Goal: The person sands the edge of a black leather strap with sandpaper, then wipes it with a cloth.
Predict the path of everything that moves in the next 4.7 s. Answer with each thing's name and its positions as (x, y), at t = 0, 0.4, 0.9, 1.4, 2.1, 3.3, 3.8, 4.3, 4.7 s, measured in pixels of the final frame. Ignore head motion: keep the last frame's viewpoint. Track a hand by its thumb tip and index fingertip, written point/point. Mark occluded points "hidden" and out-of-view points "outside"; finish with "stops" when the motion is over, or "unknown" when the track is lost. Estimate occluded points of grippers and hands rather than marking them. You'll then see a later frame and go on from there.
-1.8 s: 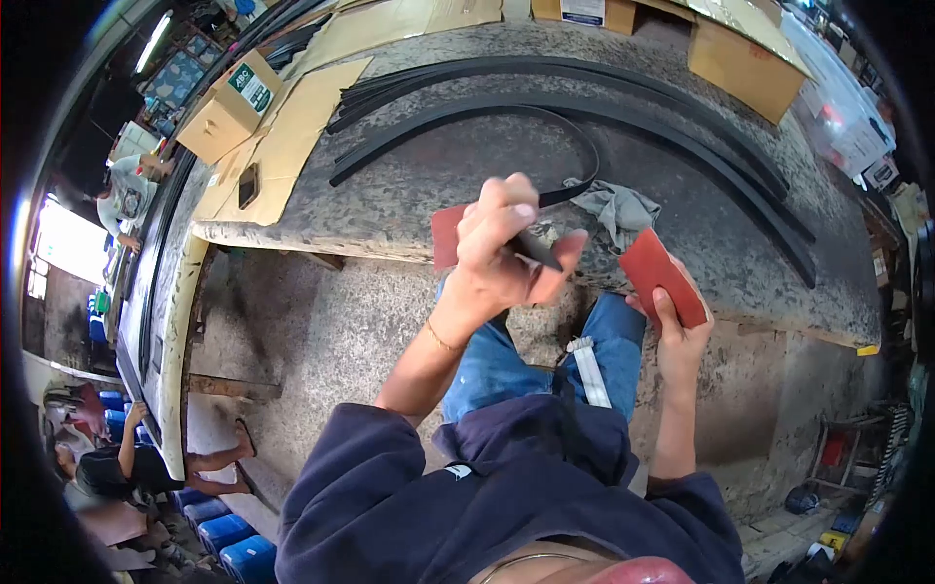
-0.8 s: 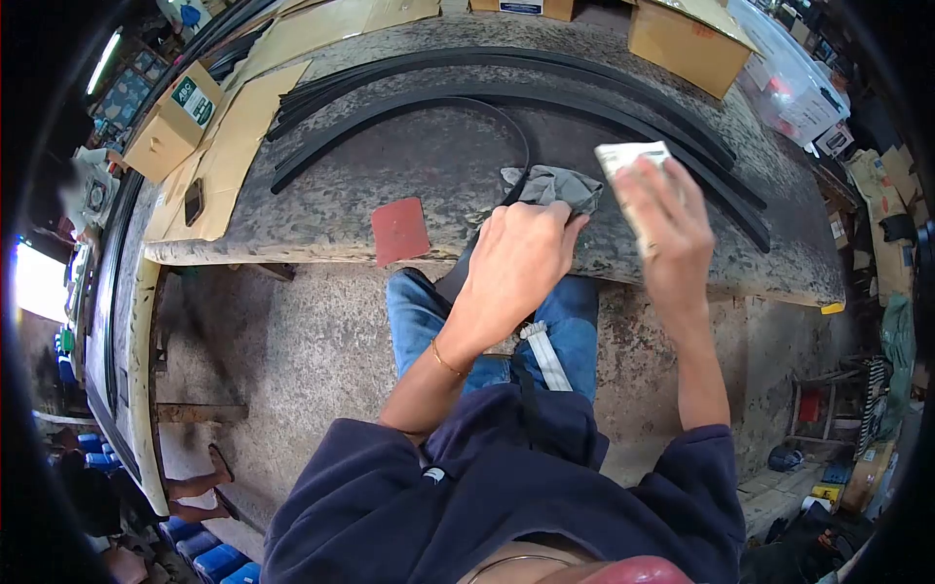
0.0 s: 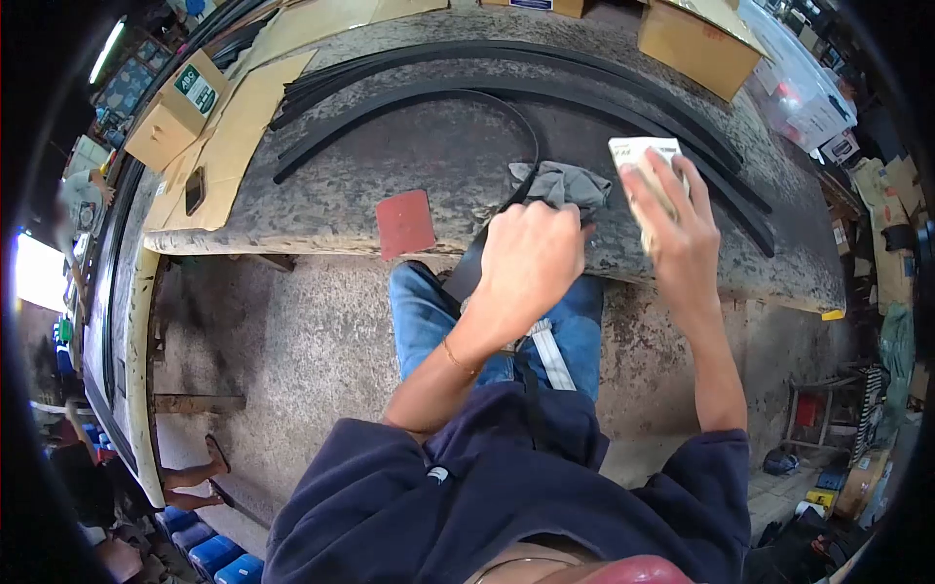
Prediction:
red sandpaper with white printed back: (643, 172) (611, 193) (603, 192) (604, 195) (596, 214) (638, 193) (628, 190) (624, 190) (616, 199)
left hand: (579, 222)/(562, 225) (578, 225)/(559, 224) (572, 226)/(553, 229) (568, 229)/(551, 232) (561, 225)/(544, 224) (567, 226)/(559, 226) (562, 231)/(558, 222) (560, 234)/(555, 225) (555, 241)/(554, 219)
right hand: (644, 206)/(622, 172) (616, 234)/(592, 201) (608, 226)/(587, 196) (607, 229)/(588, 201) (603, 245)/(580, 218) (648, 224)/(628, 187) (630, 226)/(614, 188) (628, 229)/(615, 186) (613, 241)/(601, 200)

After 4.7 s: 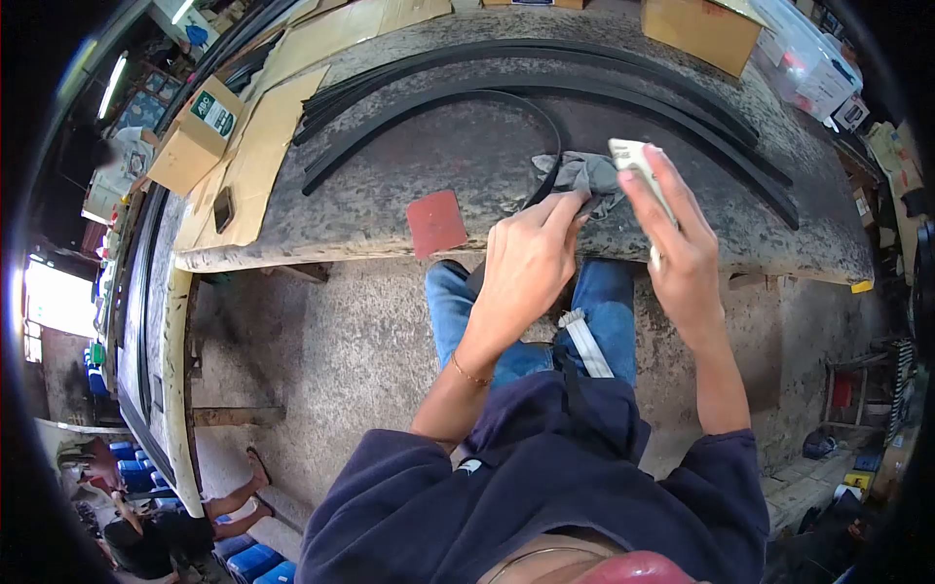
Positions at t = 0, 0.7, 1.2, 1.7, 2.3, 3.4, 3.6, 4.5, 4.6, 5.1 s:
black leather strap: (558, 146) (559, 147) (558, 147) (563, 148) (566, 148) (572, 147) (573, 149) (570, 147) (558, 125) (564, 144)
red sandpaper with white printed back: (634, 175) (602, 182) (618, 174) (621, 168) (620, 189) (650, 137) (660, 151) (641, 158) (608, 176) (621, 147)
left hand: (581, 222)/(578, 201) (571, 218)/(569, 210) (573, 218)/(570, 216) (580, 220)/(576, 216) (577, 222)/(575, 205) (588, 208)/(585, 202) (590, 209)/(594, 199) (588, 198)/(600, 210) (597, 209)/(600, 208) (564, 204)/(562, 184)
right hand: (636, 217)/(620, 177) (608, 238)/(589, 206) (623, 213)/(605, 183) (635, 203)/(611, 172) (625, 239)/(601, 203) (647, 184)/(632, 147) (659, 191)/(651, 152) (663, 209)/(643, 156) (630, 234)/(610, 192) (626, 201)/(614, 159)

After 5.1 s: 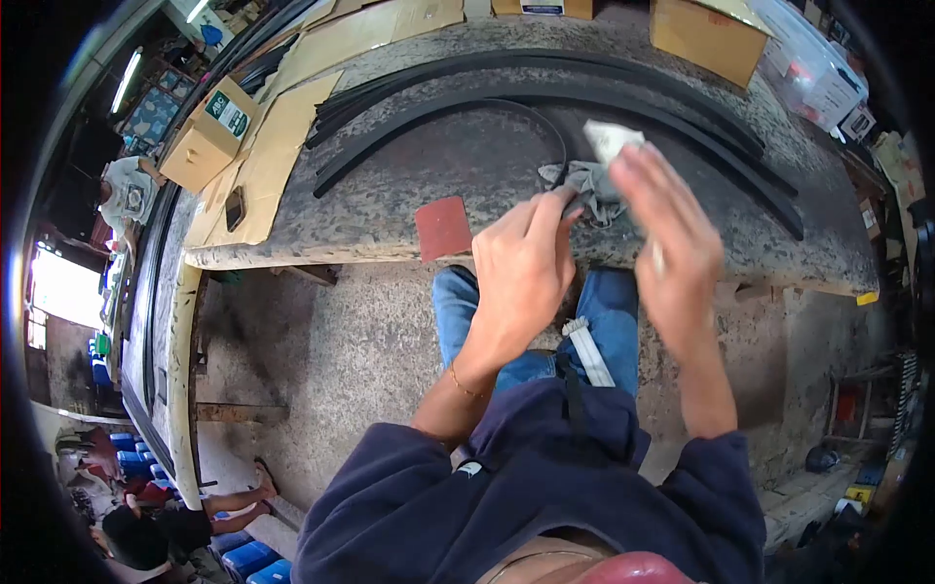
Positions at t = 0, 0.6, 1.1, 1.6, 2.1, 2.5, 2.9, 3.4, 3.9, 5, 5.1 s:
black leather strap: (564, 152) (564, 146) (564, 137) (563, 144) (564, 150) (561, 136) (561, 135) (563, 140) (557, 136) (554, 130) (564, 150)
red sandpaper with white printed back: (618, 155) (586, 199) (585, 188) (628, 174) (619, 195) (584, 175) (598, 183) (575, 193) (590, 198) (584, 190) (548, 206)
left hand: (564, 209)/(562, 190) (551, 222)/(556, 206) (553, 214)/(549, 208) (553, 200)/(574, 222) (571, 214)/(569, 196) (559, 214)/(561, 196) (557, 210)/(555, 196) (555, 214)/(553, 198) (536, 214)/(530, 204) stops
right hand: (623, 207)/(611, 166) (597, 250)/(574, 217) (591, 236)/(568, 204) (645, 214)/(623, 157) (615, 228)/(611, 179) (596, 235)/(573, 197) (610, 215)/(595, 176) (588, 245)/(575, 189) (606, 242)/(591, 183) (581, 231)/(573, 177) (589, 241)/(546, 194)

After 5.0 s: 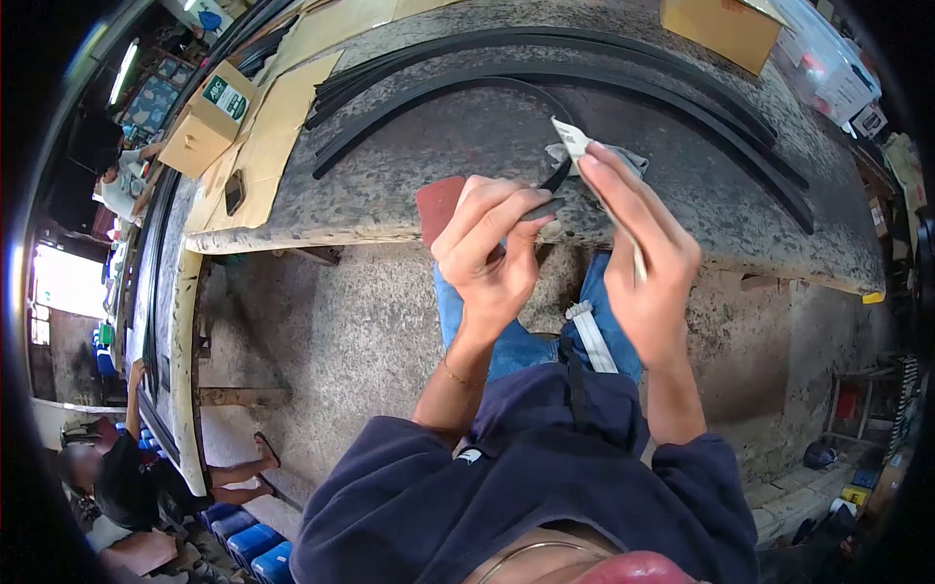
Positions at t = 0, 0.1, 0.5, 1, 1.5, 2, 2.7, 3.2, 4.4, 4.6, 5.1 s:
black leather strap: (561, 109) (572, 131) (569, 126) stops
red sandpaper with white printed back: (593, 175) (553, 192) (580, 171) (556, 194) (545, 208) (563, 197) (566, 171) (569, 200) (575, 175) (584, 188) (620, 157)
left hand: (543, 204)/(540, 187) (544, 204)/(538, 191) (525, 194)/(523, 191) (531, 193)/(519, 180) (516, 193)/(510, 180) (522, 192)/(518, 180) (522, 195)/(516, 181) (527, 198)/(519, 186) (548, 193)/(545, 179) (546, 198)/(548, 187) (558, 201)/(554, 193)
right hand: (588, 219)/(581, 161) (596, 230)/(551, 179) (590, 225)/(579, 153) (575, 238)/(552, 178) (572, 235)/(556, 162) (573, 226)/(563, 157) (568, 213)/(552, 149) (589, 243)/(558, 177) (587, 236)/(568, 175) (598, 236)/(570, 182) (630, 197)/(610, 145)

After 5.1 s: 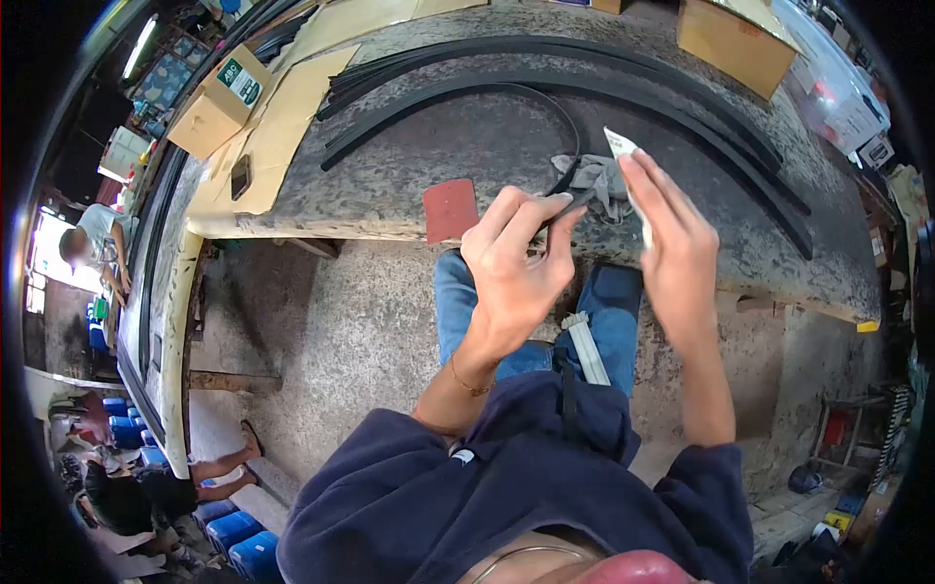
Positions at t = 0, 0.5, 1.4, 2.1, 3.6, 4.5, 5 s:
black leather strap: (577, 140) (576, 137) (575, 137) (588, 146) (615, 154) (614, 171) (602, 164)
red sandpaper with white printed back: (630, 172) (603, 183) (638, 219) (689, 223) (732, 232) (740, 253) (724, 194)
left hand: (567, 211)/(564, 202) (577, 205)/(576, 199) (524, 188)/(509, 158) (615, 229)/(609, 208) (668, 263)/(675, 249) (666, 276)/(673, 251) (651, 267)/(658, 247)
right hand: (636, 212)/(622, 160) (617, 229)/(599, 183) (643, 236)/(653, 178) (686, 245)/(684, 201) (722, 277)/(727, 240) (724, 288)/(743, 248) (721, 234)/(711, 192)

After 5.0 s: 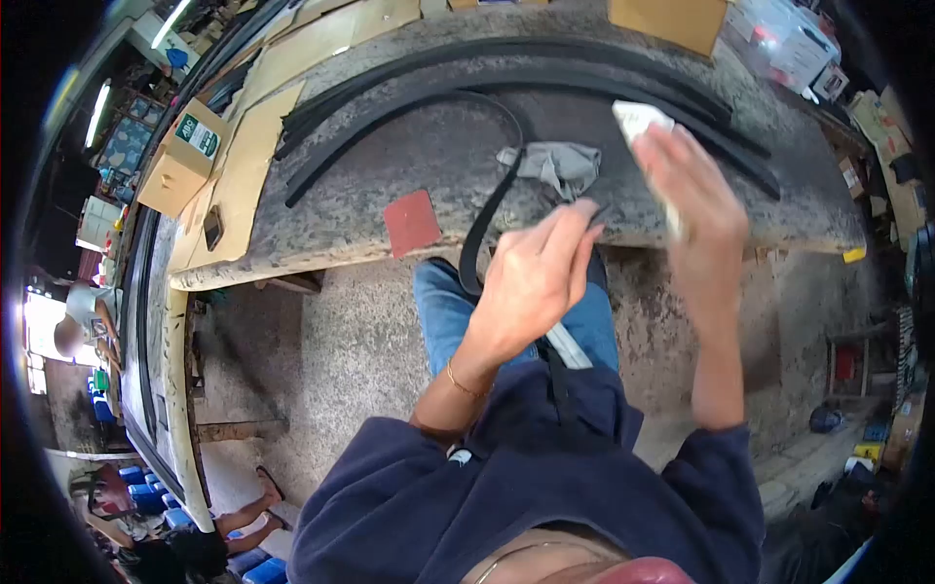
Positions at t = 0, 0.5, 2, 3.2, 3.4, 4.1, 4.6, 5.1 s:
black leather strap: (520, 143) (493, 134) (489, 140) (411, 80) (419, 84) (481, 88) (515, 96) (515, 105)
red sandpaper with white printed back: (647, 143) (629, 156) (553, 111) (533, 110) (533, 110) (659, 184) (658, 169) (606, 145)
left hand: (590, 229)/(591, 209) (509, 188)/(540, 208) (433, 182)/(465, 176) (345, 180)/(422, 198) (380, 185)/(440, 199) (479, 196)/(506, 192) (589, 198)/(595, 173) (604, 198)/(602, 177)
right hand: (654, 182)/(634, 144) (649, 196)/(623, 143) (577, 140)/(547, 86) (419, 187)/(403, 161) (423, 190)/(420, 165) (637, 204)/(664, 177) (656, 173)/(665, 172) (645, 170)/(610, 133)

